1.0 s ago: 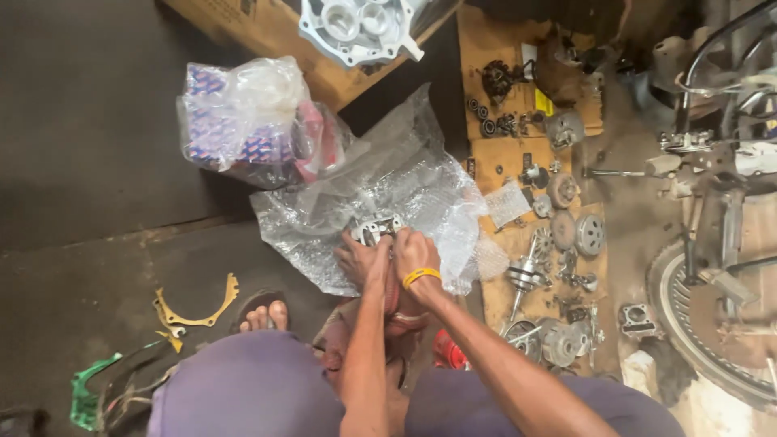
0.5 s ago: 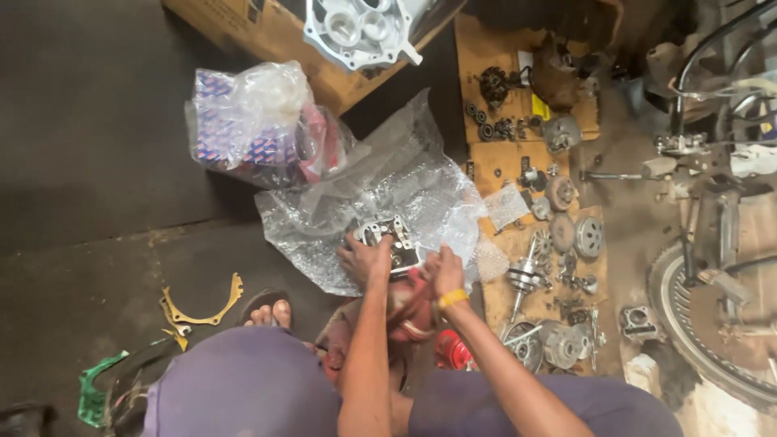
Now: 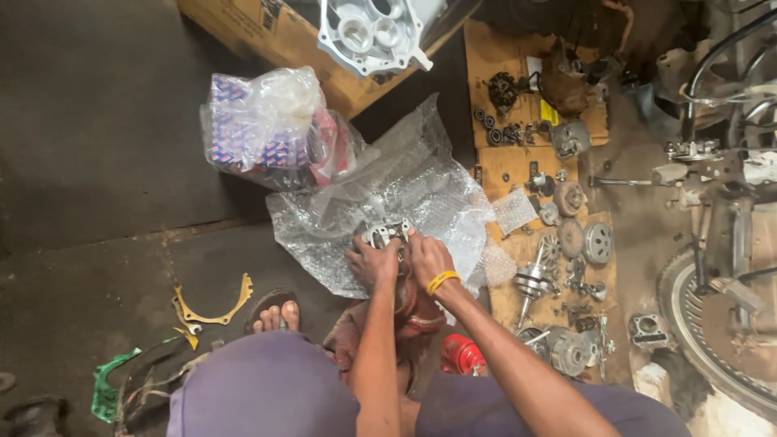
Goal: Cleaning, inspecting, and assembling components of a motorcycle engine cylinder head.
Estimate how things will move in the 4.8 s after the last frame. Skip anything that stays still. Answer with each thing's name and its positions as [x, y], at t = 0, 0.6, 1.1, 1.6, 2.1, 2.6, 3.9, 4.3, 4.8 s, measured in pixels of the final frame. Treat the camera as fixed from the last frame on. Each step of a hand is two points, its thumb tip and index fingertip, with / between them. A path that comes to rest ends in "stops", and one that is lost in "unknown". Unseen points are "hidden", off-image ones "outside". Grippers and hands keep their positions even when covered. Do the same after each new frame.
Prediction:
right hand: [411, 235]/[415, 252] [404, 229]/[407, 251] [423, 231]/[418, 250] [477, 251]/[453, 284] [412, 215]/[413, 254] [442, 210]/[437, 252] [407, 226]/[405, 250] [418, 228]/[410, 248] [449, 255]/[440, 283]

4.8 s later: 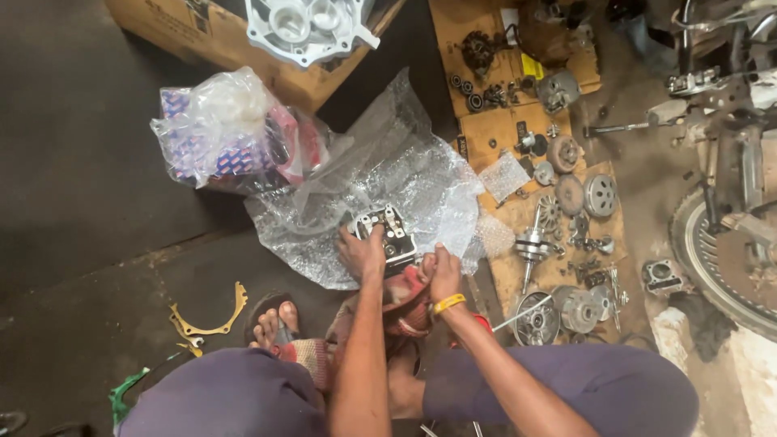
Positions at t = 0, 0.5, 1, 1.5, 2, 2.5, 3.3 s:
metal engine cylinder head: [384, 237] [386, 237] [464, 247] outside outside outside outside
red checkered cloth rag: [391, 313] [386, 318] [396, 393] [396, 393] [389, 379] [317, 350] outside
left hand: [379, 226]/[341, 225] [379, 223]/[345, 219] [434, 202]/[432, 202] [438, 300]/[412, 275] [404, 320]/[381, 300] [323, 322]/[297, 298] outside
right hand: [438, 240]/[432, 270] [409, 269]/[404, 290] [506, 313]/[473, 295] outside outside outside outside

